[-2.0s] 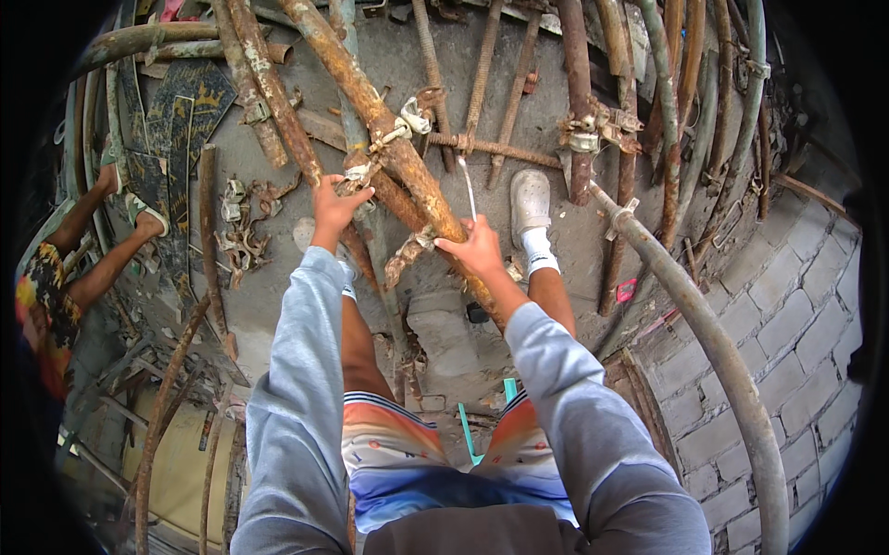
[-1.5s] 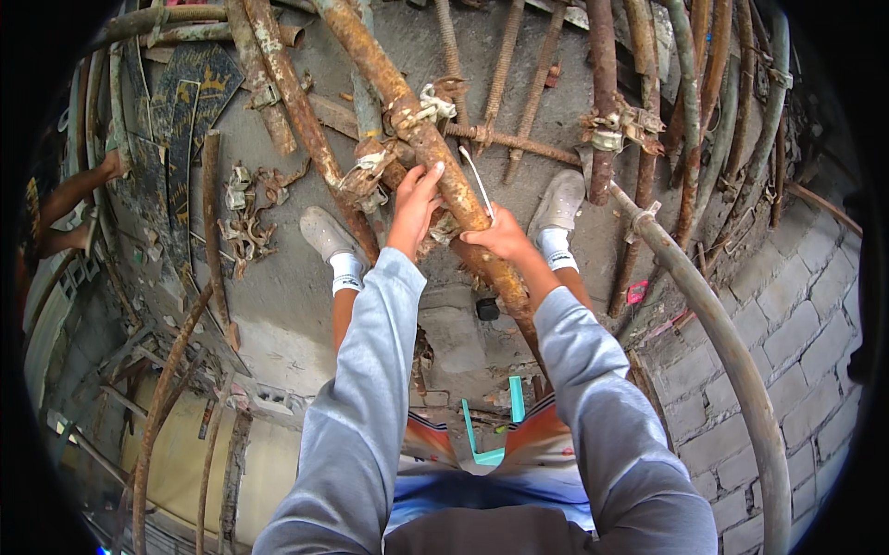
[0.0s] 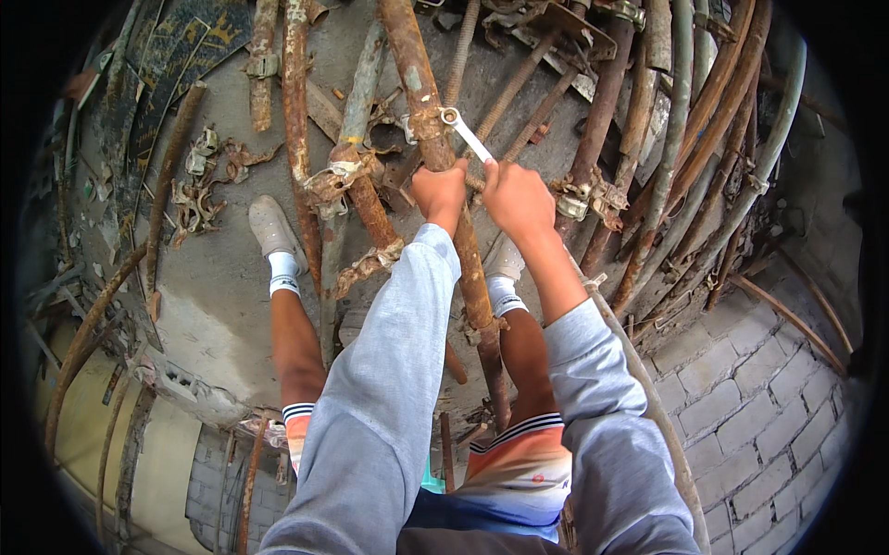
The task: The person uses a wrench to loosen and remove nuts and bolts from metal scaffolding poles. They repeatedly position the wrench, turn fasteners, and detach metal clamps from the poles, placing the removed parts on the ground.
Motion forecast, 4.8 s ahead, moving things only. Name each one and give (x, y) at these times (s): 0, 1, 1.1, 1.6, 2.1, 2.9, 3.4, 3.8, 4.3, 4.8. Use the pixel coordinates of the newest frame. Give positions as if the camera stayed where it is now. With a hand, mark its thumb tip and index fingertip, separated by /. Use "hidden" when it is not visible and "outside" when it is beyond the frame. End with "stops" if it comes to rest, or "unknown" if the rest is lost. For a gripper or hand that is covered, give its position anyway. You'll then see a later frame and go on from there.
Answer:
silver wrench: (475, 143) (498, 143) (499, 144) (503, 131) (484, 127) (489, 117) (492, 115) (494, 115) (510, 117) (505, 108)
long rusty scaffolding pole: (438, 155) (446, 158) (448, 158) (444, 153) (432, 153) (435, 135) (437, 134) (437, 135) (441, 132) (433, 135)
left hand: (461, 160)/(449, 171) (473, 169)/(462, 173) (474, 170)/(465, 175) (470, 166)/(463, 168) (454, 163)/(445, 163) (460, 149)/(451, 149) (462, 152)/(453, 150) (461, 152)/(452, 151) (465, 151)/(457, 143) (458, 153)/(450, 146)
right hand: (490, 163)/(501, 184) (504, 162)/(531, 171) (516, 163)/(533, 167) (531, 143)/(536, 143) (499, 132)/(520, 127) (503, 118)/(525, 132) (519, 110)/(529, 132) (519, 110)/(529, 130) (567, 110)/(555, 122) (594, 90)/(578, 113)

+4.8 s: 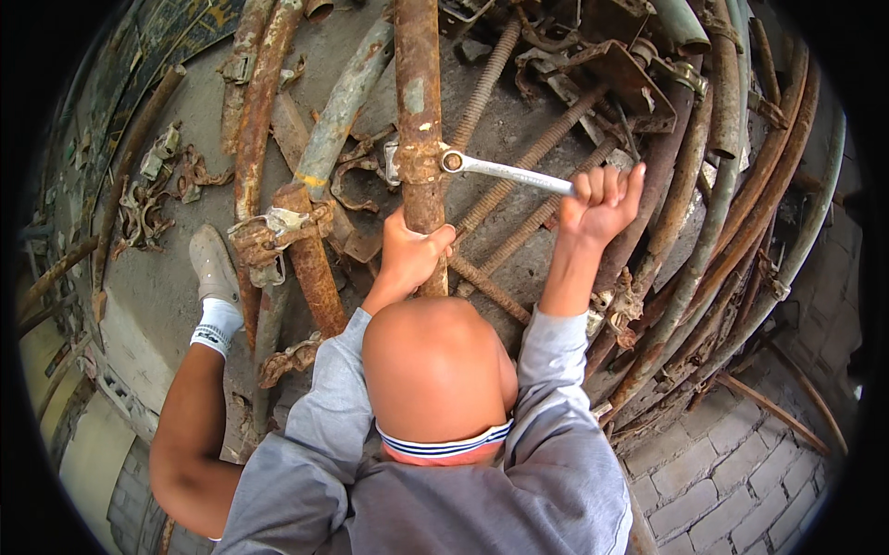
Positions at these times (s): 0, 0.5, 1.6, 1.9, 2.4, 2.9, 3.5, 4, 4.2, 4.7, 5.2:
silver wrench: (525, 176) (485, 82) (340, 72) (300, 75) (386, 184) (403, 207) (471, 233) (529, 194) (544, 147) (463, 101) (416, 224)
long rusty scaffolding pole: (422, 197) (426, 193) (432, 189) (431, 192) (437, 182) (439, 195) (439, 198) (434, 198) (434, 199) (440, 196) (436, 202)
left hand: (452, 227)/(442, 216) (453, 219)/(442, 217) (461, 215)/(449, 210) (461, 213)/(453, 216) (462, 224)/(457, 213) (461, 249)/(449, 229) (463, 252)/(454, 234) (458, 258)/(449, 244) (459, 256)/(451, 245) (465, 251)/(455, 235) (458, 250)/(436, 231)
right hand: (646, 169)/(620, 198) outside (317, 47)/(335, 45) (295, 84)/(310, 74) (281, 233)/(303, 224) (313, 273)/(340, 264) (449, 322)/(441, 313) (578, 253)/(568, 210) (620, 155)/(587, 134) outside (335, 318)/(356, 300)

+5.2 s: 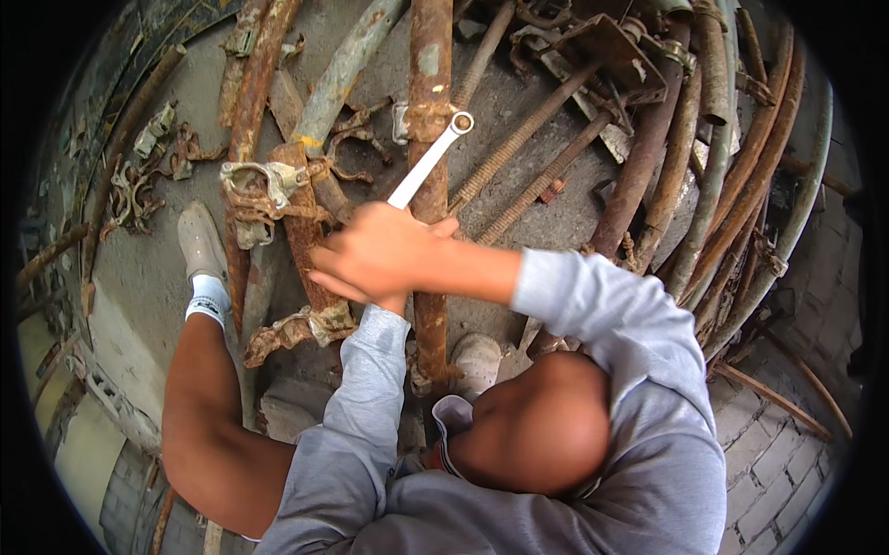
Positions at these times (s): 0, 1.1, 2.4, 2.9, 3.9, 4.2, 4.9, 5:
silver wrench: (410, 185) (392, 157) (479, 197) (478, 56) (472, 51) (395, 178) (479, 60) (434, 61)
long rusty scaffolding pole: (429, 173) (420, 170) (424, 174) (431, 167) (411, 169) (416, 183) (417, 167) (423, 168)
left hand: (451, 222)/(429, 204) (446, 209)/(430, 198) (452, 224)/(445, 207) (455, 220)/(448, 207) (442, 221)/(432, 210) (435, 215)/(416, 201) (446, 220)/(436, 208) (451, 220)/(443, 207)
right hand: (323, 283)/(346, 265) (289, 236)/(319, 226) (480, 270)/(487, 233) outside outside/(490, 1) (320, 276)/(341, 259) outside outside

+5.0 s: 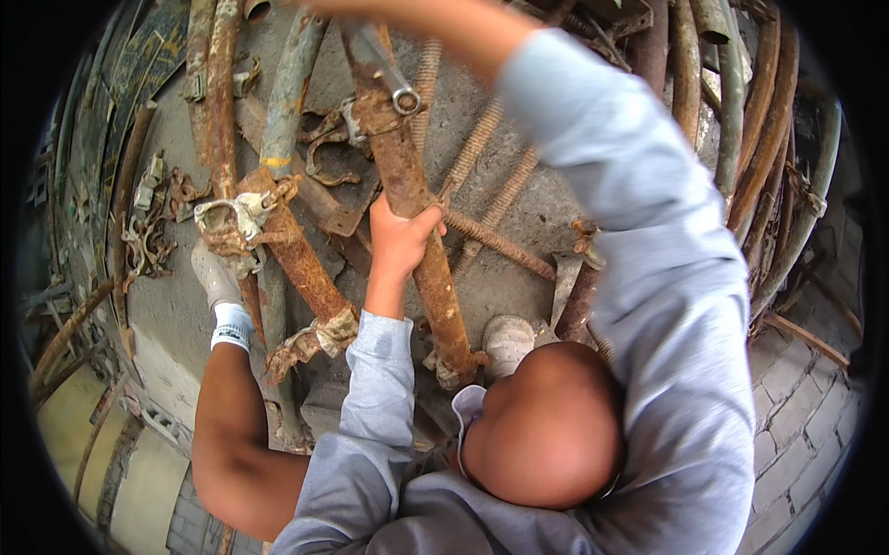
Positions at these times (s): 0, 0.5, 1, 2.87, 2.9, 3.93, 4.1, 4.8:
silver wrench: (372, 49) (367, 176) (365, 165) (486, 104) (483, 103) (502, 72) (495, 98) (497, 63)
long rusty scaffolding pole: (397, 160) (399, 172) (403, 164) (391, 140) (390, 137) (305, 126) stops
rusty scaffolding clamp: (372, 114) (372, 114) (372, 114) (372, 114) (372, 114) (423, 44) (405, 70) (409, 35)
left hand: (438, 207)/(426, 195) (436, 236)/(418, 209) (441, 228)/(424, 204) (444, 216)/(432, 203) (444, 212)/(431, 199) (397, 74)/(407, 40) (373, 88)/(390, 48) (449, 34)/(430, 40)
right hand: outside (308, 290)/(323, 269) (291, 278)/(317, 248) (497, 143)/(510, 159) (494, 137)/(507, 154) (525, 106)/(548, 129) (518, 115)/(533, 150) (539, 79)/(557, 103)

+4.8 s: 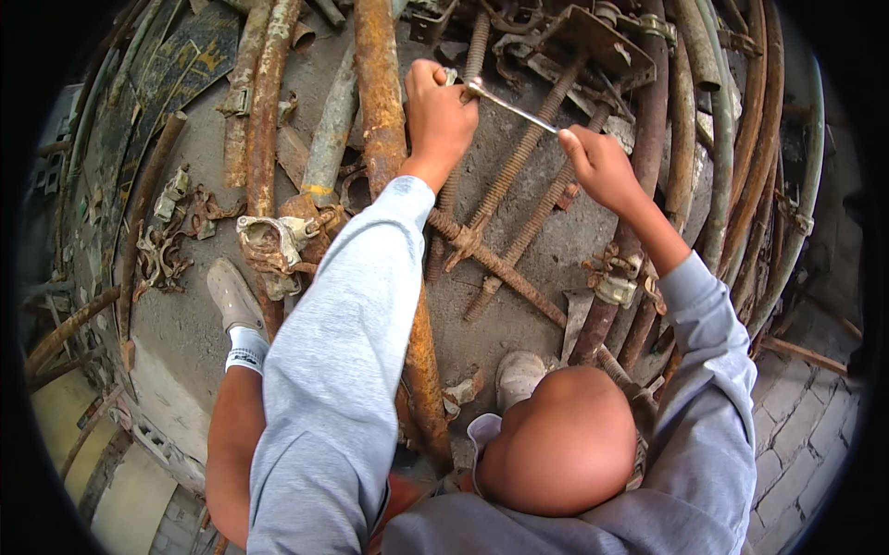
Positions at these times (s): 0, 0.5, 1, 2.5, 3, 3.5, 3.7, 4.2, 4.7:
silver wrench: (525, 115) (525, 122) (557, 130) (631, 106) (537, 93) (577, 80) (577, 102) (570, 88) (590, 125)
rusty scaffolding clamp: (450, 83) (461, 74) (489, 64) (511, 217) (479, 246) (463, 225) (456, 210) (467, 208) (471, 263)
left hand: (485, 86)/(466, 90) (492, 101)/(465, 53) (472, 74)/(462, 30) (565, 149)/(548, 154) (559, 181)/(540, 188) (519, 122)/(491, 159) (498, 105)/(477, 136) (492, 98)/(482, 133) (552, 123)/(521, 176)
right hand: (562, 132)/(573, 152) (554, 160)/(568, 169) (557, 162)/(564, 184) (638, 67)/(674, 90) (418, 29)/(439, 12) (618, 51)/(616, 38) (649, 121)/(634, 109) (638, 109)/(651, 98) (587, 110)/(626, 141)

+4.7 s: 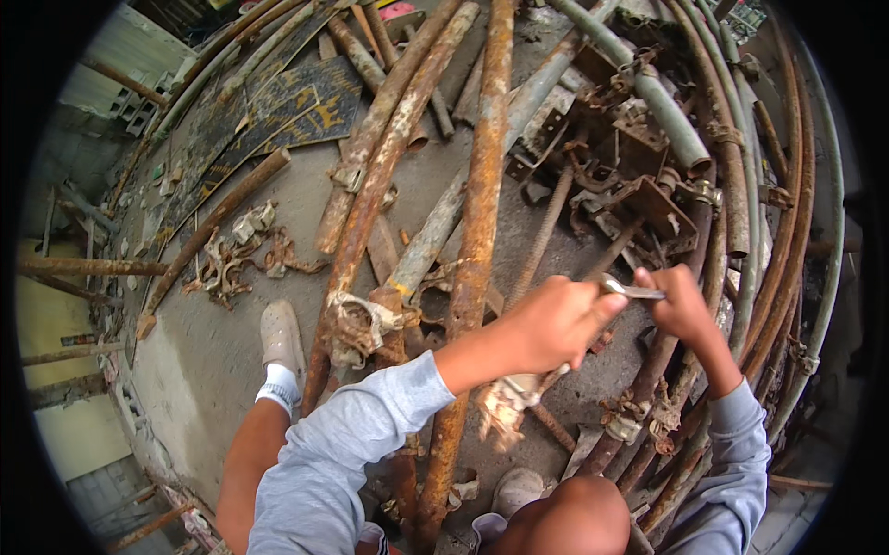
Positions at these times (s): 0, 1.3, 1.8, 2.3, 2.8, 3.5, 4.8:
silver wrench: (636, 291) (657, 256) (588, 338) (567, 343) (509, 380) (504, 375) (521, 295)
long rusty scaffolding pole: (476, 236) (476, 236) (476, 236) (476, 236) (476, 236) (476, 236) (502, 218)
rusty scaffolding clamp: (517, 388) (449, 396) (223, 280) (250, 238) stops
left hand: (611, 302)/(578, 334) (556, 295)/(543, 337) (189, 178)/(218, 204) (356, 358)/(354, 294) (376, 340)/(346, 319) (432, 443)/(419, 432) (506, 414)/(483, 404)
right hand: (637, 280)/(661, 307) (643, 266)/(639, 288) (580, 336)/(603, 355) (553, 352)/(560, 368) (504, 387)/(504, 404) (496, 382)/(508, 401) (476, 301)/(490, 299)

